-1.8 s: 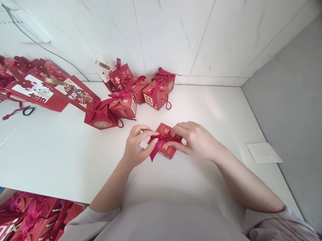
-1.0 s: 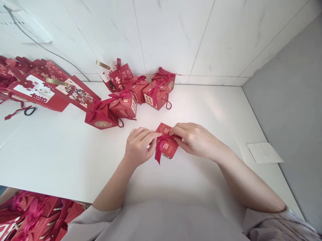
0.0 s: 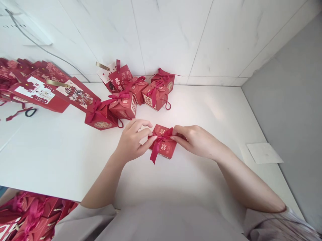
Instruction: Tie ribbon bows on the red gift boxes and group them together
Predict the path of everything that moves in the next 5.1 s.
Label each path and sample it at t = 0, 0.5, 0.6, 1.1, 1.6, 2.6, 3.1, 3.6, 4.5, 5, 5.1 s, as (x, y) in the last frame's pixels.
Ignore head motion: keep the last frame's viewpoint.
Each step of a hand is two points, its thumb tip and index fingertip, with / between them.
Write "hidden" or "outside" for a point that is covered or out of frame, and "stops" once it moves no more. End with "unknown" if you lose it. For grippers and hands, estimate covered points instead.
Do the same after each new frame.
left hand: (154, 137)/(151, 139) (155, 130)/(149, 140) (154, 129)/(153, 138) (155, 130)/(151, 140) (156, 131)/(151, 142) (154, 128)/(158, 134) (151, 129)/(154, 138) (156, 131)/(154, 139) (166, 141)/(164, 139) (156, 148)/(157, 141) (154, 140)/(155, 136)
right hand: (175, 137)/(179, 141) (174, 137)/(182, 145) (174, 135)/(182, 145) (169, 136)/(174, 142) (171, 137)/(179, 145) (177, 141)/(187, 150) (199, 128)/(199, 132) (173, 126)/(170, 128) (170, 131)/(172, 141) (172, 123)/(167, 129) (175, 119)/(169, 123)

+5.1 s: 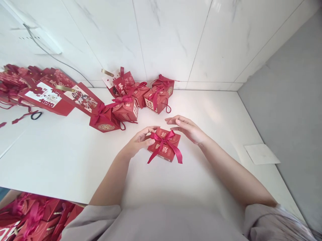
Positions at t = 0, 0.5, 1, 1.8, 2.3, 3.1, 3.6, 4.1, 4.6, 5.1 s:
red gift box with ribbon bow: (164, 145) (163, 149) (169, 135) (167, 136) (166, 133) (161, 126) (154, 124) (152, 122) (160, 131) (165, 123)
left hand: (155, 140)/(157, 137) (155, 163)/(157, 127) (147, 135)/(149, 123) (153, 136)/(153, 143) (156, 144)/(154, 145) (163, 140)/(149, 120) (158, 136)/(142, 122) (157, 136)/(138, 121) (150, 133)/(152, 124) (158, 137)/(156, 123)
right hand: (175, 120)/(170, 124) (180, 138)/(182, 149) (182, 147)/(183, 130) (174, 150)/(175, 116) (172, 144)/(174, 117) (169, 139)/(169, 146) (168, 137)/(168, 139) (173, 128)/(172, 129) (172, 137)/(169, 119) (174, 132)/(178, 114)

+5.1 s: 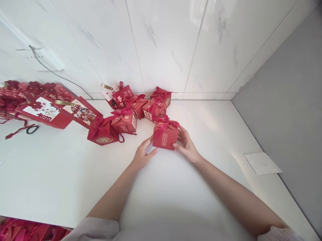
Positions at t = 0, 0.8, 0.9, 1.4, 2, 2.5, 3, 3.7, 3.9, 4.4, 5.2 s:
red gift box with ribbon bow: (166, 135) (168, 135) (168, 135) (167, 134) (162, 129) (156, 134) (155, 133) (156, 139) (156, 140) (156, 140) (157, 143)
right hand: (174, 144)/(178, 126) (179, 137)/(175, 128) (179, 138)/(175, 128) (178, 138)/(175, 128) (173, 147)/(176, 127) (168, 156)/(166, 137) (167, 155)/(168, 134) (169, 150)/(171, 132) (167, 153)/(170, 134) (169, 151)/(170, 134) (166, 157)/(168, 137)

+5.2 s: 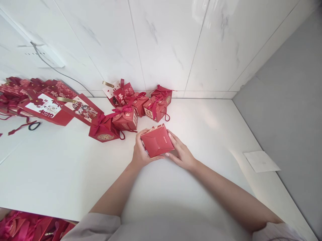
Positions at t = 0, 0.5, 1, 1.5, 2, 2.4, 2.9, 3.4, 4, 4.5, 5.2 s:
red gift box with ribbon bow: (157, 140) (161, 135) (161, 134) (162, 134) (161, 133) (160, 134) (159, 135) (162, 131) (162, 133) (158, 134) (159, 135)
left hand: (164, 159)/(147, 131) (163, 151)/(151, 132) (158, 147)/(157, 133) (154, 144)/(157, 134) (155, 145)/(151, 131) (148, 140)/(154, 135) (153, 145)/(155, 137) (155, 147)/(152, 150) (150, 141)/(145, 129) (143, 136)/(139, 127) (151, 143)/(153, 137)
right hand: (166, 154)/(169, 134) (171, 151)/(177, 131) (173, 146)/(170, 136) (174, 145)/(170, 137) (175, 146)/(170, 138) (173, 149)/(169, 142) (174, 151)/(170, 146) (175, 143)/(178, 128) (179, 140)/(177, 136) (184, 136)/(181, 129) (180, 132)/(180, 135)

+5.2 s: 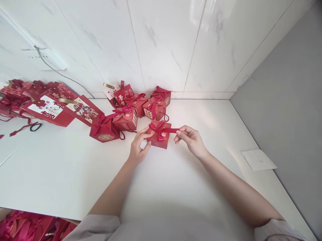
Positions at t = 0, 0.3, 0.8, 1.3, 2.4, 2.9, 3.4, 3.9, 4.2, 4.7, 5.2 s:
red gift box with ribbon bow: (158, 135) (162, 137) (159, 139) (161, 143) (162, 144) (162, 145) (165, 150) stops
left hand: (151, 142)/(153, 136) (152, 143)/(155, 138) (143, 135)/(143, 131) (152, 142)/(152, 137) (151, 139)/(151, 146) (148, 139)/(148, 146) (153, 143)/(151, 152) (155, 144)/(153, 153) (155, 144)/(152, 153) (149, 141)/(149, 138) (158, 163)/(153, 156)
right hand: (178, 131)/(178, 135) (179, 129)/(181, 133) (180, 128)/(174, 131) (173, 140)/(173, 142) (168, 162)/(173, 163) (174, 175)/(180, 177) (173, 139)/(170, 141) (171, 142)/(174, 149) (172, 142)/(174, 150) (173, 142)/(174, 149) (171, 147)/(165, 147)

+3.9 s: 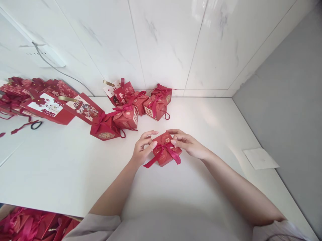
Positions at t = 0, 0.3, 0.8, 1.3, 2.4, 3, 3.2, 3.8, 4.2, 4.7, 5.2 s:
left hand: (156, 142)/(153, 151) (156, 142)/(153, 152) (150, 139)/(149, 136) (158, 162)/(153, 154) (156, 150)/(152, 158) (157, 158)/(152, 164) (154, 163)/(152, 166) (146, 140)/(146, 136) (157, 147)/(150, 148) (158, 149)/(152, 162) (158, 148)/(149, 163)
right hand: (172, 140)/(175, 148) (173, 141)/(175, 148) (174, 140)/(175, 148) (172, 145)/(165, 146) (171, 150)/(164, 146) (171, 151)/(164, 145) (174, 139)/(168, 132) (172, 140)/(174, 148) (171, 142)/(174, 148) (172, 141)/(174, 147) (174, 142)/(177, 148)

